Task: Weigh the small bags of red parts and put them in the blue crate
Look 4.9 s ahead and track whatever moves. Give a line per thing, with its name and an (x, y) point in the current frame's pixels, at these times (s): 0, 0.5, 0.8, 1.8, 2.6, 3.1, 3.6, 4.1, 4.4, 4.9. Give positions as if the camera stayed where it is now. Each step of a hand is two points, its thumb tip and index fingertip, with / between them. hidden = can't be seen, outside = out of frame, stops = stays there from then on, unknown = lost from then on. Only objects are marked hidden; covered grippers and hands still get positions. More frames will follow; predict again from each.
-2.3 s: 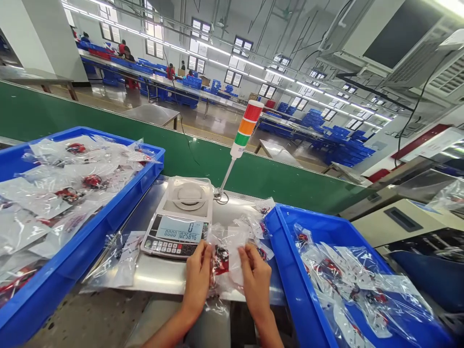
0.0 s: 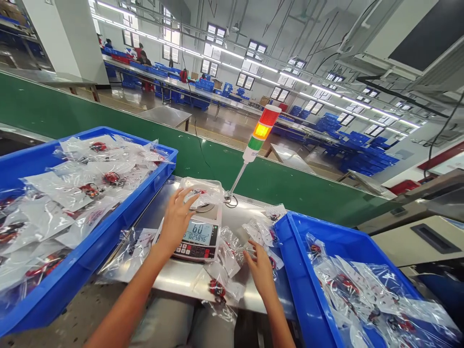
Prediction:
clear bag of red parts with white card: (201, 197) (136, 162) (100, 197) (100, 197) (100, 197) (100, 197) hidden hidden hidden hidden
clear bag of red parts with white card: (260, 233) (257, 231) (261, 227) (199, 197) (199, 197) (202, 187) (115, 197) stops
clear bag of red parts with white card: hidden hidden hidden hidden hidden (262, 236) (257, 213) (200, 194) stops
left hand: (194, 207)/(200, 199) (118, 146)/(116, 145) (134, 180)/(135, 170) (152, 243)/(151, 244) (181, 218)/(180, 208) (194, 176)/(195, 178) (117, 172)/(114, 161) (150, 256)/(144, 244) (134, 262)/(132, 250) (123, 264)/(118, 253)

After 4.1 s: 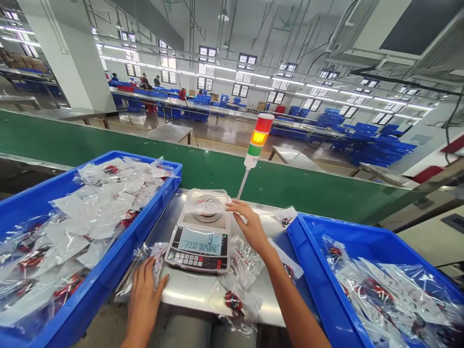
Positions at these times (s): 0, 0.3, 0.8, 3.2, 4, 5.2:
clear bag of red parts with white card: (206, 205) (206, 206) (203, 206) (209, 298) (236, 290) (163, 317)
clear bag of parts with printed white card: (149, 261) (150, 269) (142, 271) (206, 198) stops
left hand: (164, 271)/(158, 260) (149, 279)/(147, 267) (139, 281)/(134, 270) (187, 268)/(188, 276) (220, 264)/(217, 282) (167, 302)/(162, 297)
right hand: (234, 213)/(223, 213) (241, 219)/(232, 216) (214, 216)/(209, 212) (238, 288)/(223, 289) (259, 284)/(247, 295) (262, 296)/(251, 297)

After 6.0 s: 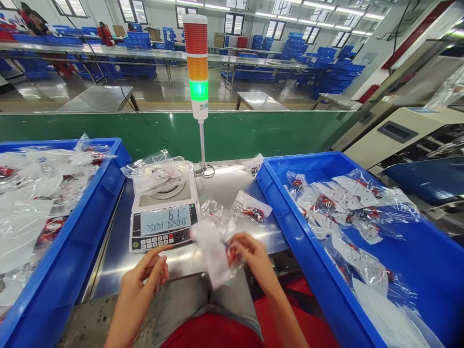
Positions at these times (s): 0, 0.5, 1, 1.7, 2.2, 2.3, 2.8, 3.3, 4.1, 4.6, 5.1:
clear bag of red parts with white card: (219, 251) (218, 194) stops
clear bag of parts with printed white card: (152, 173) (152, 173) (152, 173) (152, 173) (152, 173) (152, 173) (152, 173) (95, 132) (54, 182) (59, 186) (88, 257)
clear bag of red parts with white card: (251, 210) (251, 209) (248, 215) (217, 250) (214, 257) (212, 257) (244, 231) (158, 151) (132, 177) (132, 177) outside
left hand: (170, 256)/(174, 250) (182, 264)/(188, 266) (225, 235)/(221, 226) (197, 230)/(197, 241) (190, 237)/(191, 240) (188, 238)/(191, 238) (132, 156)/(139, 156) (86, 123)/(95, 125) (36, 156)/(62, 165) (42, 161)/(65, 169) (50, 228)/(80, 231)
right hand: (231, 240)/(229, 242) (250, 196)/(249, 193) (258, 211)/(254, 206) (240, 233)/(233, 243) (238, 241)/(231, 240) (236, 239)/(229, 239) (261, 218)/(256, 219) (186, 139)/(184, 146) (187, 153)/(188, 152) (179, 152)/(182, 154) (76, 107)/(77, 110)

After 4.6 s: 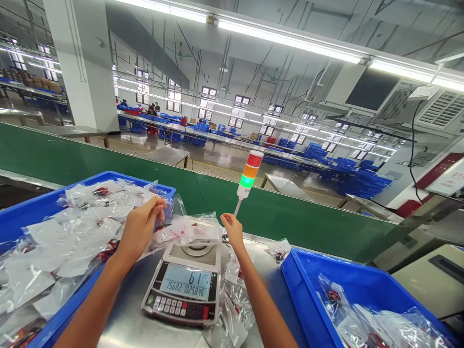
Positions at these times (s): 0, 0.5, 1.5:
clear bag of parts with printed white card: (167, 224) (152, 289) (202, 228)
clear bag of red parts with white card: (197, 230) (160, 189) hidden
left hand: (163, 205)/(165, 211) (146, 251)/(151, 261) (214, 244)/(215, 241)
right hand: (220, 215)/(220, 216) (180, 173)/(179, 175) (250, 261)/(257, 275)

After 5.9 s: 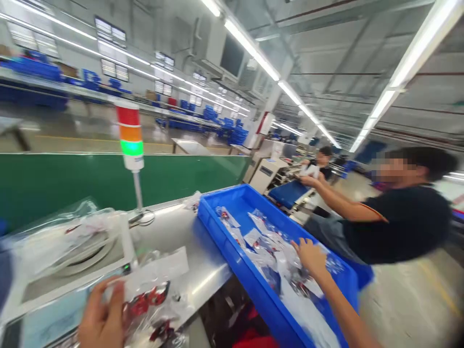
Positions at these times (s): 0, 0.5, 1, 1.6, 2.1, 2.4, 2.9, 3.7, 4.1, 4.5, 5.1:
clear bag of red parts with white card: hidden (143, 305) (144, 226) (70, 244) (70, 244) (67, 248) hidden hidden hidden hidden hidden
clear bag of parts with printed white card: (58, 237) (58, 237) (72, 240) outside outside outside (10, 279) (58, 248) stops
clear bag of red parts with white card: hidden hidden (151, 291) (151, 291) (151, 291) (151, 291) (151, 291) (154, 284) (166, 269) (153, 273) (130, 288)
right hand: (289, 242)/(290, 244) (166, 289)/(163, 287) (157, 222)/(156, 222) (107, 209)/(104, 203) (82, 218)/(76, 214) (79, 224)/(72, 224) outside (159, 260)/(161, 261) (176, 241)/(174, 241) (176, 251)/(174, 262) (141, 271)/(138, 245)

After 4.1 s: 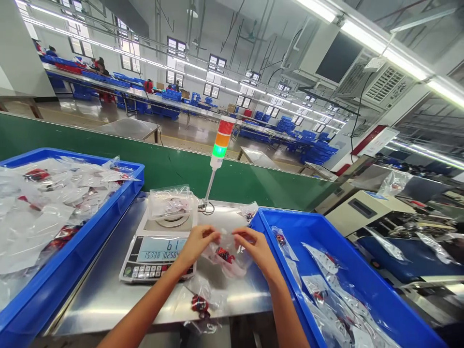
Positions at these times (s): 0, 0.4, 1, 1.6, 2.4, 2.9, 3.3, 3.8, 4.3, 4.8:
clear bag of parts with printed white card: (171, 204) (171, 204) (171, 204) (173, 204) (123, 185) (139, 196) (139, 196) (173, 203) (177, 206) (172, 202)
clear bag of red parts with white card: (227, 255) (216, 252) (201, 253) (230, 213) (173, 204) (173, 204) (171, 203) (131, 157) (112, 207) (112, 207)
left hand: (220, 231)/(218, 235) (192, 232)/(196, 241) (186, 247)/(196, 244) (180, 177)/(175, 181) (101, 167)/(113, 169) (123, 180)/(128, 186) (122, 181)/(128, 187) (165, 184)/(169, 190) (172, 196)/(175, 190) (184, 300)/(185, 297)
right hand: (236, 237)/(232, 237) (235, 245)/(229, 254) (209, 245)/(209, 225) (240, 203)/(236, 206) (184, 182)/(180, 181) (178, 187)/(173, 185) (177, 191)/(173, 191) (145, 137)/(139, 133) (216, 210)/(213, 208) (223, 289)/(220, 305)

